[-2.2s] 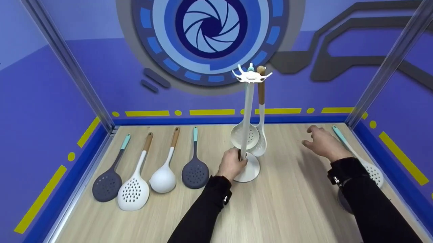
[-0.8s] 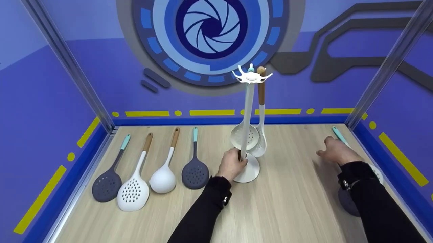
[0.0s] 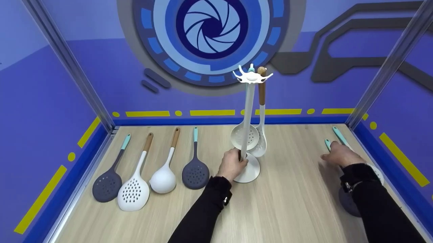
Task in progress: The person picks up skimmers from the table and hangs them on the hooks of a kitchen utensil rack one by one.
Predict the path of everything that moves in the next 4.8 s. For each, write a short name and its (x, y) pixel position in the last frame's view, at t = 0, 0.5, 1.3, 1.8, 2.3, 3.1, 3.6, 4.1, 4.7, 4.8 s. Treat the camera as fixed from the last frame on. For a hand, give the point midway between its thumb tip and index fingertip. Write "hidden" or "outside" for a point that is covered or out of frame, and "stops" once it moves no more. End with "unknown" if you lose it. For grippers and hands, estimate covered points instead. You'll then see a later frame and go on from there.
dark grey skimmer with teal handle: (343, 178) (343, 178) (343, 178) (343, 178) (342, 177) (342, 177) (341, 177) (338, 175) (334, 169) (334, 168)
right hand: (328, 155) (329, 158) (333, 164) (335, 166) (342, 167) (343, 168) (342, 167) (337, 165) (331, 161) (331, 160)

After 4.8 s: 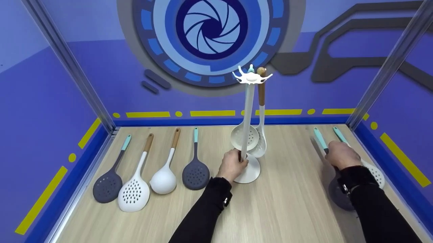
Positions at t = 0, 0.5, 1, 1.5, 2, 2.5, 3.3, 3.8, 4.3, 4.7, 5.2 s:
dark grey skimmer with teal handle: (334, 169) (332, 163) (329, 156) (327, 151) (325, 146) (322, 142) (320, 138) (317, 135) (315, 132) (314, 129) (312, 126)
right hand: (331, 160) (328, 154) (324, 149) (322, 145) (320, 140) (318, 137) (316, 133) (313, 131) (312, 127) (310, 125) (308, 123)

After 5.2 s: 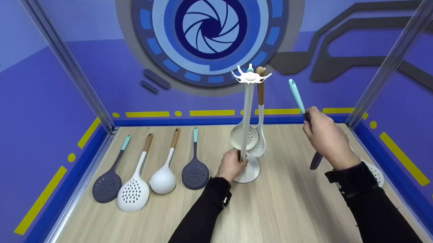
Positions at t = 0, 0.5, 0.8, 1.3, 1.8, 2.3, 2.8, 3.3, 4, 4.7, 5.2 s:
dark grey skimmer with teal handle: (311, 125) (309, 122) (307, 120) (304, 117) (301, 115) (297, 116) (293, 117) (291, 117) (289, 119) (287, 120) (284, 120)
right hand: (307, 122) (305, 119) (304, 116) (301, 113) (298, 112) (293, 113) (289, 114) (288, 114) (285, 115) (283, 117) (282, 117)

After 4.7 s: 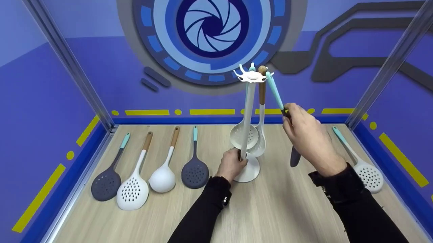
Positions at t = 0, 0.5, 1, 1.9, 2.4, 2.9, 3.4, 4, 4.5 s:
dark grey skimmer with teal handle: (288, 119) (286, 120) (283, 121) (279, 121) (278, 121) (274, 121) (273, 121) stops
right hand: (285, 117) (283, 117) (282, 118) (279, 118) (277, 118) (275, 118) (274, 119) stops

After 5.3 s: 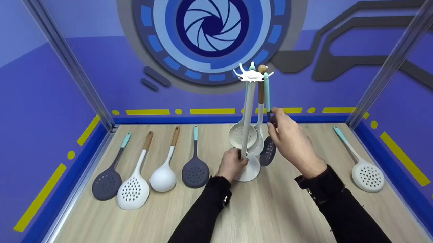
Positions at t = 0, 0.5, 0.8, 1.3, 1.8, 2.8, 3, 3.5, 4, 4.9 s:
right hand: (271, 118) (271, 119) (272, 119) (275, 121) (277, 124) (285, 130) (287, 130) (294, 133) (299, 135) (306, 138)

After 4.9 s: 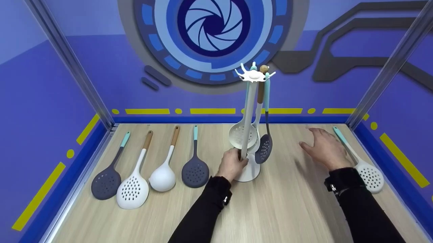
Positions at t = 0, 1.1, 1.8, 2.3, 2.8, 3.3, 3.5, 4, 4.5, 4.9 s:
white skimmer with teal handle: (357, 157) (357, 157) (357, 157) (357, 157) (357, 157) (357, 156) (357, 156) (356, 156) (354, 156) (348, 157)
right hand: (306, 139) (320, 144) (328, 149) (332, 151) (335, 153) (338, 155) (339, 156) stops

